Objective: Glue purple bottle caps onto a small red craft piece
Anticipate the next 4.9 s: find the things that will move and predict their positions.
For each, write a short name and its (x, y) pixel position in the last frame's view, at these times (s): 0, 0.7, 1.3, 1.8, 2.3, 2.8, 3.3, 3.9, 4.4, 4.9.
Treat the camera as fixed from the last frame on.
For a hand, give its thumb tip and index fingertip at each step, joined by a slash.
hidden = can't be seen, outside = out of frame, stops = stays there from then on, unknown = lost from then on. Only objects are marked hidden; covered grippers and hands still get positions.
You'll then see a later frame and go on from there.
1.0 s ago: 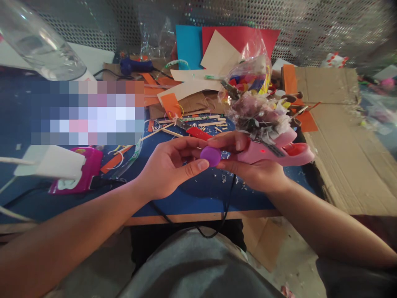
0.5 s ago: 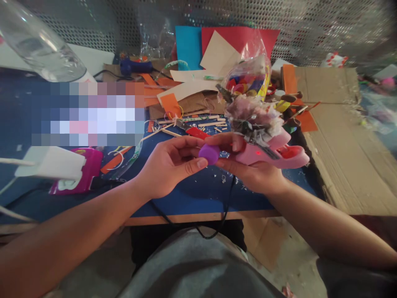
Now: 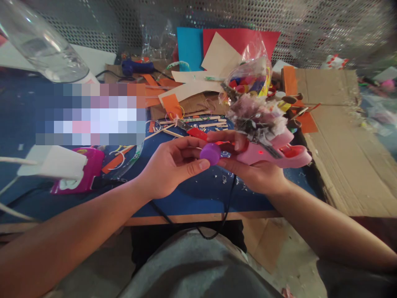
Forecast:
pink hot glue gun: (265, 148) (270, 145) (261, 149) (265, 148) (264, 150) (265, 149) (262, 151) (273, 131) (271, 139) (270, 143)
purple bottle cap: (210, 154) (209, 153) (206, 161) (206, 160) (206, 160) (208, 163) (209, 164) (186, 146) (178, 141) (171, 140)
left hand: (216, 172)/(209, 149) (216, 172)/(210, 148) (212, 171)/(213, 157) (216, 171)/(213, 157) (214, 174)/(212, 156) (219, 168)/(214, 161) (220, 172)/(213, 161) (192, 151)/(194, 140) (180, 145)/(186, 138) (175, 139)/(183, 129)
right hand: (215, 162)/(235, 155) (215, 160)/(238, 150) (211, 169)/(230, 159) (216, 157)/(238, 156) (216, 162)/(234, 157) (221, 152)/(238, 156) (217, 157)/(235, 158) (232, 138)/(244, 137) (256, 145)/(244, 151) (256, 153)/(245, 159)

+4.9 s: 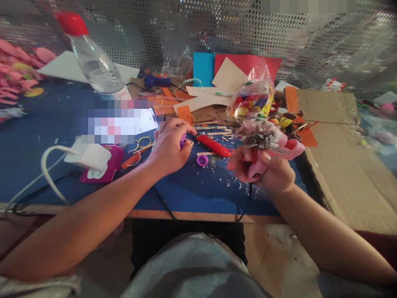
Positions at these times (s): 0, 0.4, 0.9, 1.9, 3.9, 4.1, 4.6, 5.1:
pink hot glue gun: (270, 148) (267, 148) (264, 138) (269, 121) (288, 148) (285, 154) (284, 157) (285, 158)
left hand: (187, 143)/(195, 135) (203, 170)/(201, 152) (201, 158)/(198, 154) (197, 153)/(192, 140) (187, 142)/(190, 138) (188, 141)/(190, 138) (185, 140)/(189, 139) (185, 138)/(185, 136)
right hand: (258, 155)/(249, 162) (258, 153)/(247, 158) (263, 130)/(240, 141) (256, 129)/(249, 127) (278, 153)/(283, 139) (279, 156)/(284, 140) (285, 153)/(291, 139) (244, 143)/(233, 138)

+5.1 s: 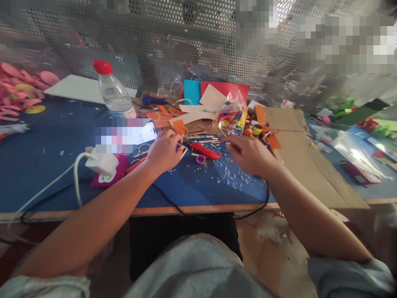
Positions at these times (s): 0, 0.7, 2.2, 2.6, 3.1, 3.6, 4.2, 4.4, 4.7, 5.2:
purple bottle cap: (179, 145) hidden (196, 127) (193, 126) (185, 130) (187, 124) (185, 120) (179, 120) (185, 121) (188, 123)
purple bottle cap: (201, 159) (203, 159) (206, 152) (206, 151) (210, 155) (204, 164) (197, 170) stops
red utility knife: (203, 150) (203, 150) (203, 150) (203, 150) (203, 150) (203, 150) (214, 142) (216, 133) (213, 134) (212, 140)
left hand: (181, 146)/(181, 145) (179, 153)/(175, 150) (203, 132)/(200, 124) (200, 130)/(196, 123) (192, 134)/(189, 123) (196, 125)/(191, 121) (192, 124)/(191, 118) (184, 118)/(186, 117) (190, 116)/(193, 119) (194, 117)/(192, 123)
right hand: (227, 147)/(219, 144) (201, 165)/(201, 157) (204, 157)/(204, 148) (208, 152)/(202, 149) (206, 156)/(208, 144) (203, 167)/(202, 159) (209, 145)/(206, 141) (218, 137)/(215, 129) (218, 138)/(213, 134) (218, 135)/(212, 137)

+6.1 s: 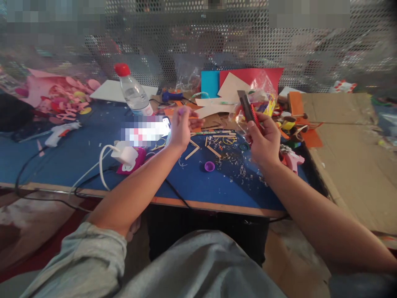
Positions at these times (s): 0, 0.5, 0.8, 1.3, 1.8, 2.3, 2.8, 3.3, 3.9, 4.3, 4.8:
purple bottle cap: (183, 111) (197, 119) (195, 118) (203, 130) (193, 123) (199, 131) (199, 134) (195, 127) (191, 122) (204, 123) (203, 124)
red utility knife: (233, 126) (236, 122) (233, 123) (230, 133) (228, 128) (228, 135) (229, 135) (226, 134) (233, 124) (234, 124) (233, 128)
left hand: (188, 101)/(190, 107) (207, 115)/(204, 124) (203, 119)/(202, 118) (224, 130)/(213, 136) (210, 117)/(205, 124) (216, 132)/(216, 123) (213, 129)/(216, 128) (208, 120)/(208, 122) (205, 117)/(204, 119) (206, 116)/(207, 120) (216, 125)/(209, 127)

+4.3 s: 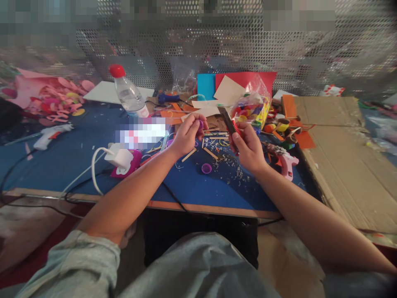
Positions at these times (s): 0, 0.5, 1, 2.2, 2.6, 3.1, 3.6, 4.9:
purple bottle cap: (200, 125) (199, 126) (200, 129) (191, 123) (198, 128) (200, 131) (203, 124) (204, 124)
red utility knife: (230, 127) (229, 130) (225, 136) (233, 132) (221, 142) (222, 142) (225, 138) (225, 138)
left hand: (202, 119)/(204, 122) (213, 127)/(205, 129) (216, 131)/(211, 130) (209, 121)/(200, 123) (206, 132)/(204, 130) (207, 136)/(209, 129) (210, 129)/(210, 120) (208, 131)/(211, 120)
right hand: (234, 132)/(232, 129) (238, 131)/(224, 139) (232, 134)/(225, 146) (232, 132)/(231, 130) (222, 143)/(215, 137) (222, 141)/(215, 137) (226, 137)/(218, 135) (226, 138)/(217, 136)

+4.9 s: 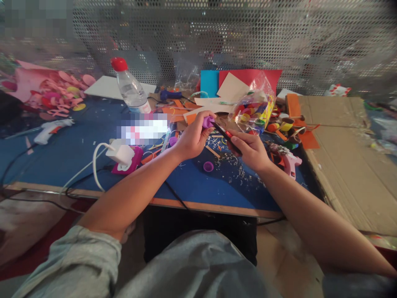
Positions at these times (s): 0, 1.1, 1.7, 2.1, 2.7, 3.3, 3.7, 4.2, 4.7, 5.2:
left hand: (211, 128)/(214, 118) (213, 128)/(215, 119) (211, 125)/(212, 118) (209, 122)/(210, 117) (207, 121)/(209, 117) (210, 123)/(211, 118) (211, 125)/(212, 119) (213, 127)/(214, 121) (208, 121)/(209, 116) (208, 122)/(210, 118)

